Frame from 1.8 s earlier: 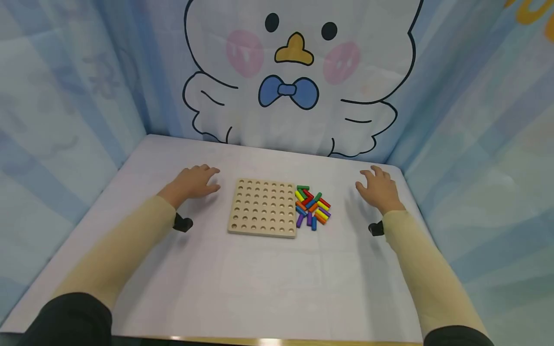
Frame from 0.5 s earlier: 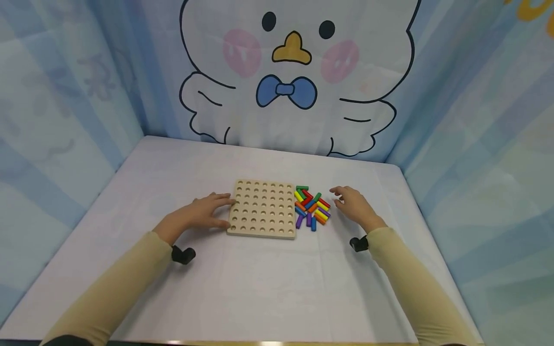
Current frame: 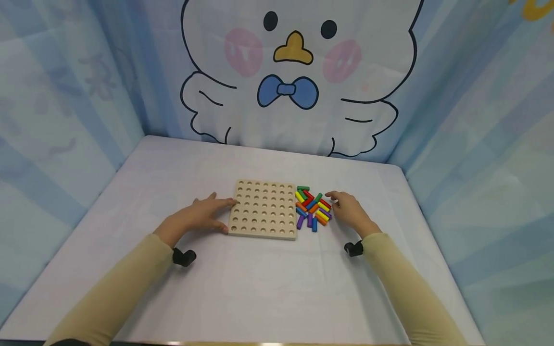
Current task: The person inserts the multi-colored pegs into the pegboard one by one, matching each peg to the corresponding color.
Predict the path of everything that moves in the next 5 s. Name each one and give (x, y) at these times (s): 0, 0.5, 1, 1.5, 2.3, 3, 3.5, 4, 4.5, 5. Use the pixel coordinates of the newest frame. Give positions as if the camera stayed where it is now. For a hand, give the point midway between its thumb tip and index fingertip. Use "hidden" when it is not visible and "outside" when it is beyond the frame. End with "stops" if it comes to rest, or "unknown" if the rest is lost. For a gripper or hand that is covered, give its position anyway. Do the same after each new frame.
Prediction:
red peg: (326, 204) (326, 203) (330, 203) (322, 197) (303, 212) (297, 226) (297, 226) (294, 198) (294, 184) (294, 184)
right hand: (330, 200) (327, 202) (327, 204) (320, 198) (306, 209) (301, 220) (303, 219) (302, 194) (302, 183) (300, 183)

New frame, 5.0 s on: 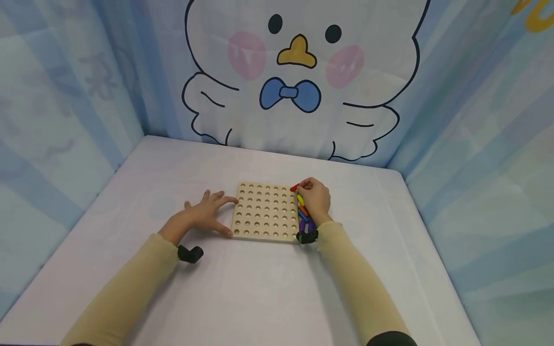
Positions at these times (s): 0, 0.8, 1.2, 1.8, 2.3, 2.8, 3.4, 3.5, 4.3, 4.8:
red peg: (310, 197) (310, 197) (310, 197) (310, 197) (312, 197) (313, 193) (308, 189) (306, 189) (294, 182) (288, 185)
right hand: (301, 187) (308, 182) (314, 187) (311, 192) (312, 194) (311, 193) (308, 185) (308, 184) (299, 179) (293, 180)

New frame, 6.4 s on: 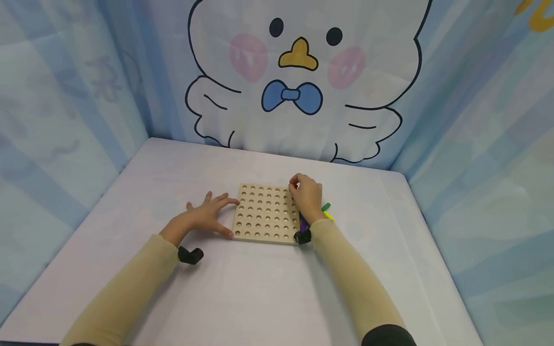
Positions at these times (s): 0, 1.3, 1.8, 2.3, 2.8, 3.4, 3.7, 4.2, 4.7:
right hand: (292, 183) (293, 184) (294, 176) (294, 182) (292, 186) (294, 184) (299, 186) (311, 199) (312, 206)

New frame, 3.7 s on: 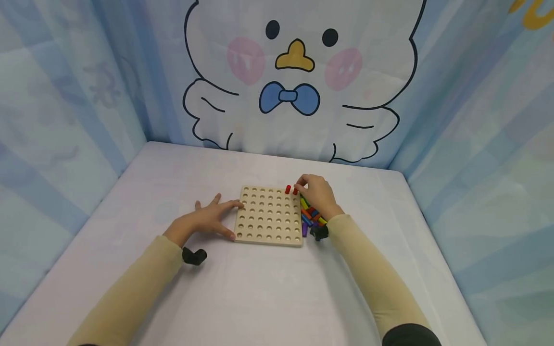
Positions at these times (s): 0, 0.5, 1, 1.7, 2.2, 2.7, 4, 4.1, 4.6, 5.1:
red peg: hidden (310, 208) (312, 206) (312, 198) (306, 188) (294, 182) (281, 189) stops
right hand: (297, 187) (310, 200) (311, 207) (310, 200) (303, 189) (295, 184) (285, 183) stops

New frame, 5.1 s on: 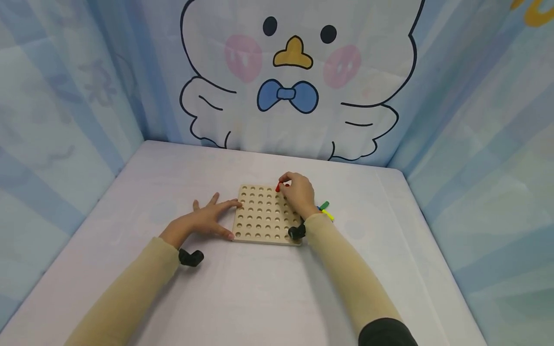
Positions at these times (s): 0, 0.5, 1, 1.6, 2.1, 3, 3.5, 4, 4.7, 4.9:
right hand: (281, 183) (288, 184) (306, 190) (318, 205) (320, 208) (309, 201) (311, 196) (309, 188) (303, 185) (302, 187)

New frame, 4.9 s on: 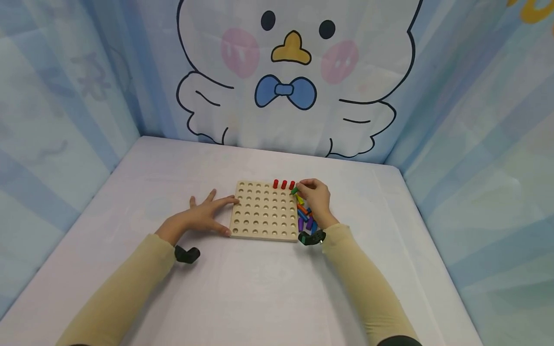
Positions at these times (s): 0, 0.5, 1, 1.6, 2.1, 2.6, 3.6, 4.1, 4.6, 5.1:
green peg: hidden hidden hidden (321, 203) (321, 203) (323, 199) (308, 189) (297, 188) (288, 188) (286, 192)
right hand: (299, 183) (299, 185) (297, 184) (317, 180) (326, 192) (321, 197) (310, 185) (303, 182) (295, 184) (291, 186)

